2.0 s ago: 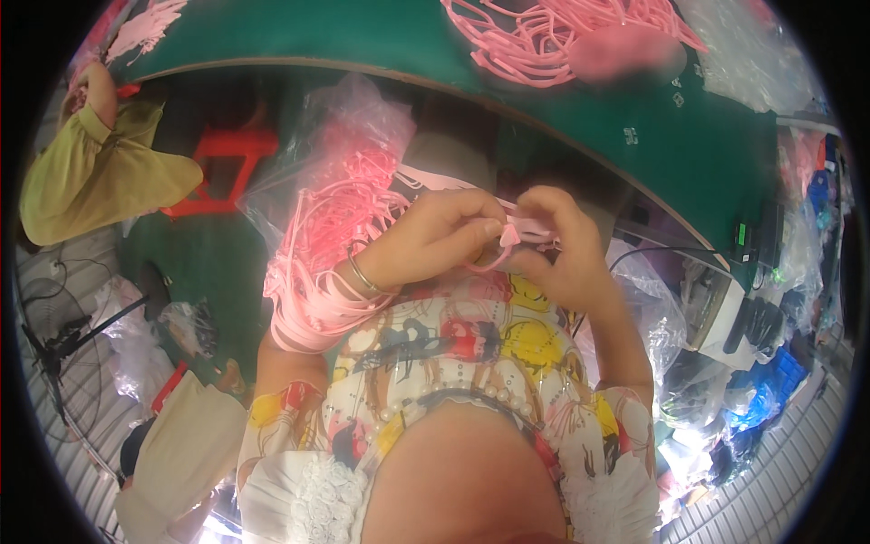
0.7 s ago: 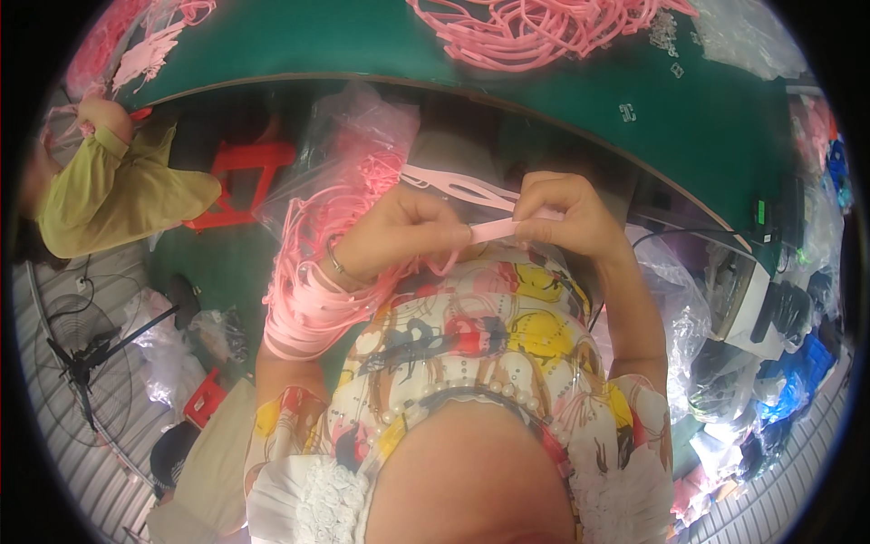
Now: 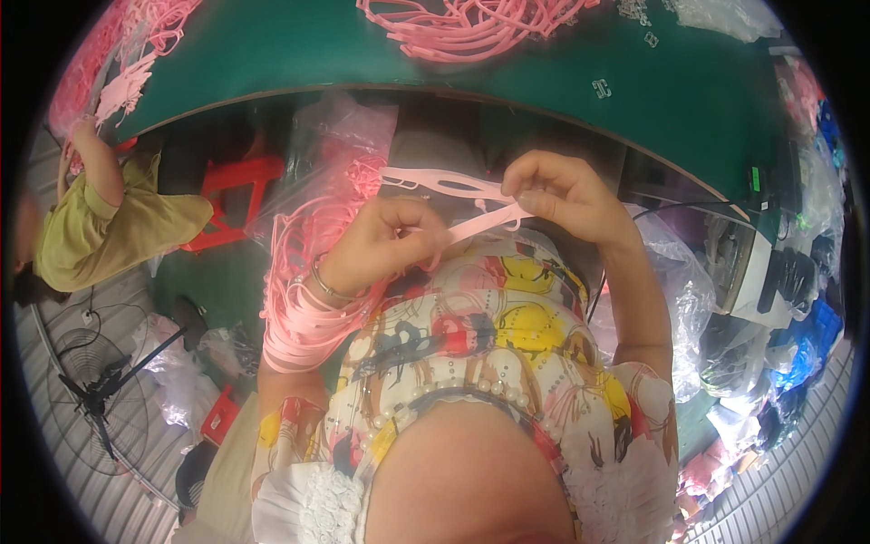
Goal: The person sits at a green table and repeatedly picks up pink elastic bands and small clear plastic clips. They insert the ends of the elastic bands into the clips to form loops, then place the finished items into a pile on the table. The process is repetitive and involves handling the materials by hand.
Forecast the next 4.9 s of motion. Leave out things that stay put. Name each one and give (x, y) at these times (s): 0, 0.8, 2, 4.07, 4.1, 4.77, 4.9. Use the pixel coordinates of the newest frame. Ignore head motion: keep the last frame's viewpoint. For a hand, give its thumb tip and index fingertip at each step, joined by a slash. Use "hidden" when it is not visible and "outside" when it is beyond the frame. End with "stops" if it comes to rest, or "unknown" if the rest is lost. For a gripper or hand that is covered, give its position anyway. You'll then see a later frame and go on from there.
pink elastic strap with plastic frame: (487, 222) (496, 219) (492, 225) (461, 193) (459, 192) (459, 210) (458, 209)
small clear plastic clip: (601, 88) (601, 88) (568, 119) (462, 192) (460, 189) (452, 211) (452, 210)
left hand: (442, 240)/(438, 250) (459, 248)/(459, 253) (471, 242)/(468, 250) (456, 191)/(465, 185) (455, 190)/(464, 186) (443, 213)/(439, 209) (443, 216)/(439, 210)
right hand: (522, 205)/(509, 194) (540, 186)/(536, 173) (580, 120)/(580, 110) (475, 190)/(477, 184) (475, 192)/(479, 186) (474, 213)/(475, 212) (475, 215)/(477, 232)

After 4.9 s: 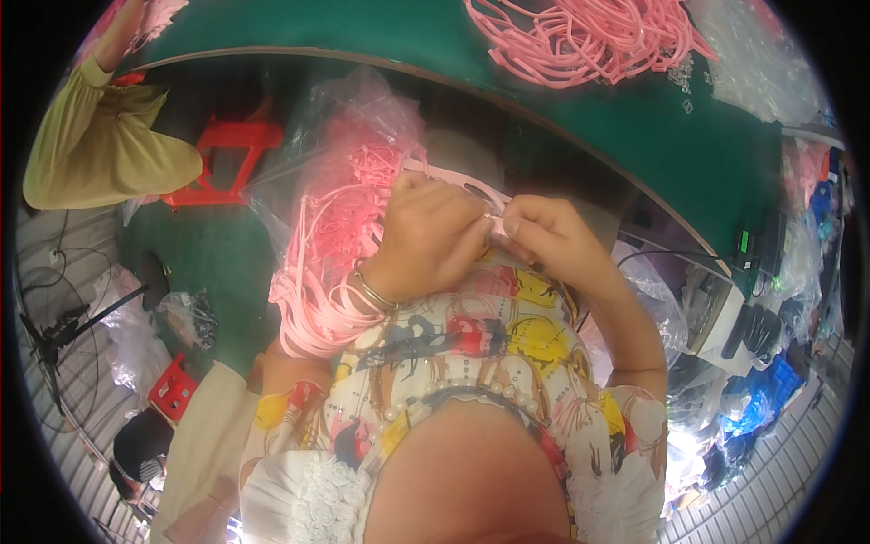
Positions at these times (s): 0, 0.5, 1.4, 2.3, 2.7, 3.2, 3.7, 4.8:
pink elastic strap with plastic frame: (495, 218) (508, 216) (590, 200) (514, 199) (519, 207) (526, 216) (529, 217) (568, 227)
small clear plastic clip: (496, 218) (495, 219) (630, 216) (582, 238) hidden hidden hidden hidden
left hand: (481, 221)/(479, 215) (485, 216)/(488, 234) (452, 209)/(472, 217) (430, 141)/(472, 147) (502, 191)/(519, 210) (481, 180)/(528, 192) (511, 194)/(522, 187) (540, 218)/(532, 221)
right hand: (508, 227)/(505, 243) (510, 215)/(507, 230) (621, 231)/(605, 205) (589, 244)/(557, 229) (510, 239)/(540, 166) (520, 255)/(544, 173) (514, 232)/(538, 166) (589, 250)/(586, 244)

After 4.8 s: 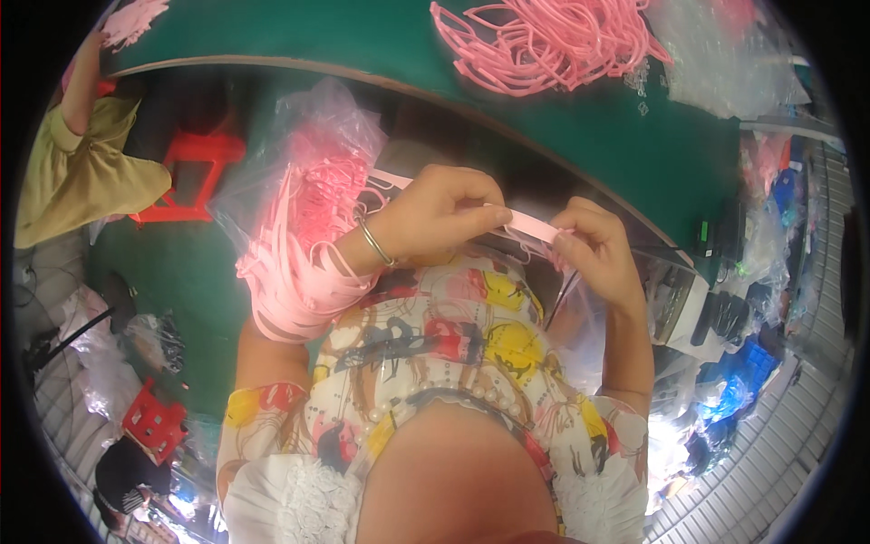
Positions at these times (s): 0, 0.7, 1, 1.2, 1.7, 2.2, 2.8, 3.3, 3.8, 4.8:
pink elastic strap with plastic frame: (531, 227) (527, 246) (530, 240) (538, 237) (545, 235) (551, 243) (554, 238) (558, 254) (559, 269) (552, 280)
small clear plastic clip: (643, 107) (643, 107) (643, 107) (643, 107) (643, 107) hidden hidden (597, 250) (590, 262) (578, 284)
left hand: (504, 219)/(496, 224) (512, 201)/(503, 225) (517, 199)/(505, 222) (521, 206)/(511, 207) (599, 113)/(620, 94) (578, 144)/(594, 131) (568, 169)/(578, 165) (559, 239)/(572, 236) (555, 260)/(574, 257) (547, 291)/(544, 294)
right hand: (552, 248)/(549, 243) (553, 267)/(552, 273) (553, 263)/(552, 268) (561, 256)/(561, 264) (571, 254)/(568, 259) (571, 265)/(573, 268) (576, 258)/(579, 260) (576, 265)/(582, 265) (568, 271)/(568, 271) (560, 283)/(564, 281)

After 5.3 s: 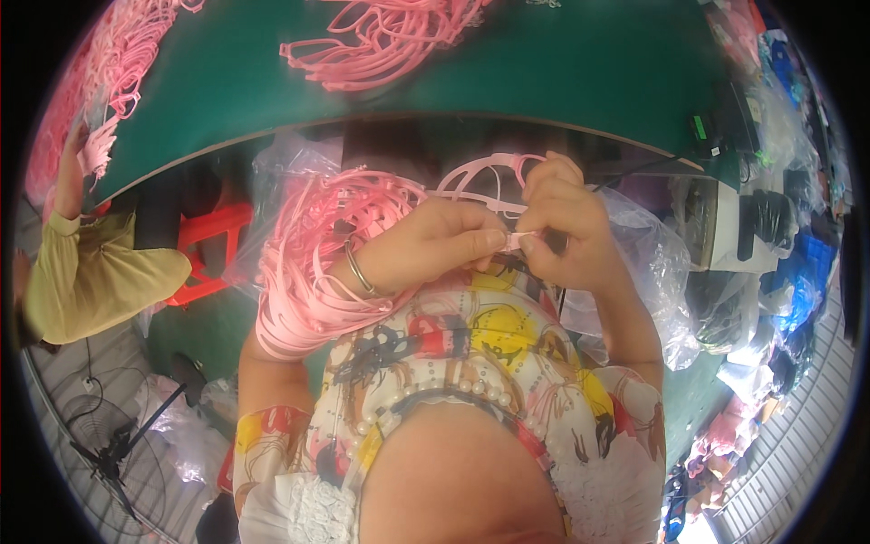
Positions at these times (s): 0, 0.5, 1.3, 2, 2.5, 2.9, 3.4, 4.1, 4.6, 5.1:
pink elastic strap with plastic frame: (514, 234) (510, 230) (481, 194) (433, 200) (293, 208) (239, 286) hidden hidden hidden hidden
small bunch of pink plastic frames: (343, 63) (343, 63) (343, 63) (343, 63) (343, 63) (343, 63) (378, 38) (365, 45) (355, 50) (350, 54)
large pile of pink plastic frames: (419, 16) (419, 16) (419, 16) (419, 16) (419, 16) (419, 16) (419, 16) outside outside outside
left hand: (501, 238)/(507, 251) (490, 228)/(499, 242) (481, 233)/(481, 250) (421, 208)/(423, 199) (270, 208)/(276, 150) (403, 142)/(409, 108) (368, 77)/(373, 56) (295, 88)/(315, 67) (299, 89)/(321, 62) (302, 99)/(302, 52)
right hand: (527, 237)/(530, 232) (497, 246)/(500, 217) (501, 252)/(493, 244) (449, 196)/(438, 164) (342, 261)/(320, 230) (266, 339)/(261, 332) (460, 44)/(455, 29) outside (419, 23)/(404, 6) (415, 38)/(417, 26)

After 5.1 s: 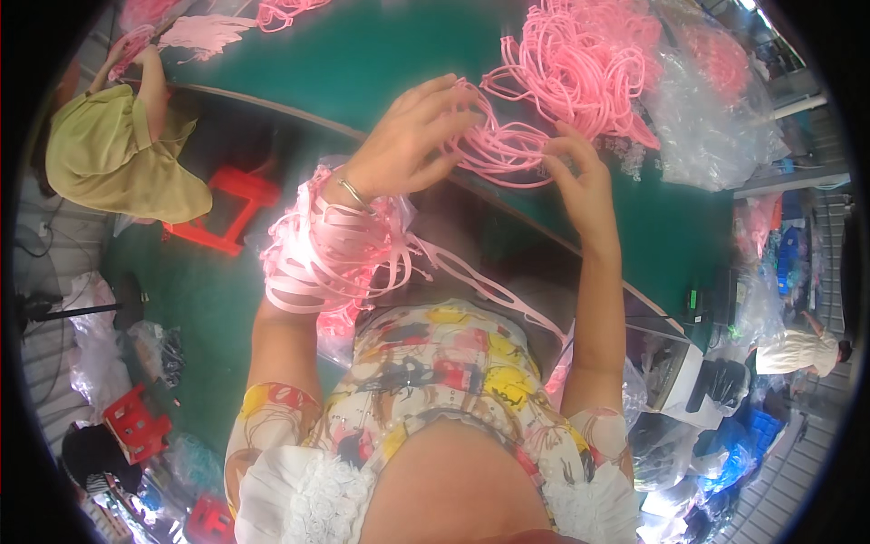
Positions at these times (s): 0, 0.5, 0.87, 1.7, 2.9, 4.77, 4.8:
pink elastic strap with plastic frame: (487, 287) (516, 282) (503, 285) (523, 304) (503, 291) (510, 290) (510, 289)
left hand: (447, 149)/(478, 118) (483, 271)/(502, 244) (423, 277)/(447, 263) (493, 304)/(505, 303) (481, 292)/(483, 288) (485, 319)/(482, 322) (487, 320)/(485, 323)
right hand: (545, 158)/(550, 150) (505, 275)/(513, 260) (559, 333)/(565, 323) (560, 349)/(546, 326) (494, 296)/(501, 282) (564, 210)/(566, 203) (573, 193)/(577, 185)

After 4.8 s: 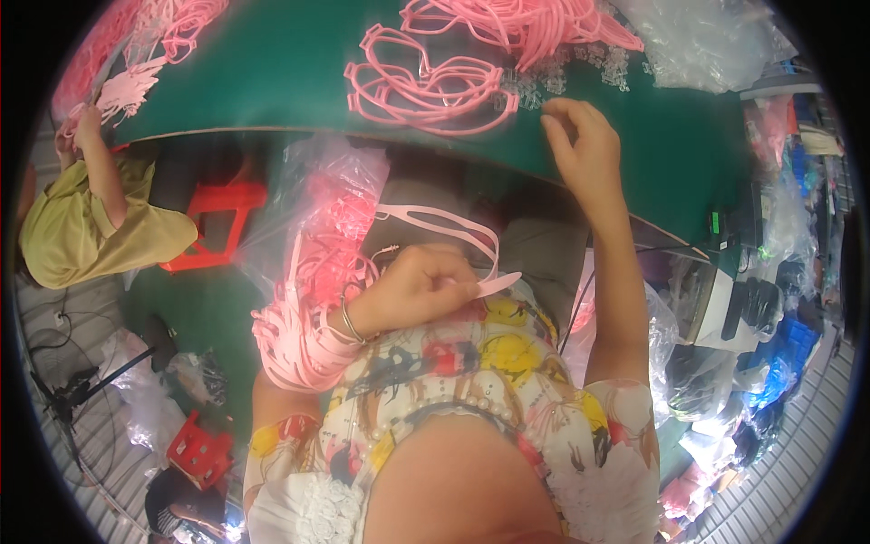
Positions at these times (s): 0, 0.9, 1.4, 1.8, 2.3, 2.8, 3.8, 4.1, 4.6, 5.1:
pink elastic strap with plastic frame: (483, 258) (475, 260) (467, 253) (462, 257) (458, 257) (458, 266) (464, 267) (459, 254) (449, 247) (447, 248)
small clear plastic clip: hidden (531, 101) (525, 182) (474, 263) (468, 271) (460, 272) (464, 266) (463, 253) (457, 243) (450, 248)
left hand: (470, 293)/(470, 295) (470, 297)/(469, 297) (464, 274)/(460, 285) (470, 284)/(465, 283) (460, 283)/(459, 293) (455, 283)/(451, 289) (454, 272)/(464, 253) (454, 260)/(460, 243) (458, 251)/(455, 242) (441, 262)/(441, 247)
right hand: (547, 121)/(550, 111) (535, 108)/(537, 94) (532, 177)/(528, 174) (479, 262)/(476, 245) (474, 278)/(468, 255) (472, 274)/(465, 264) (477, 268)/(479, 275) (473, 252)/(472, 251) (467, 246)/(466, 239) (466, 258)/(468, 250)

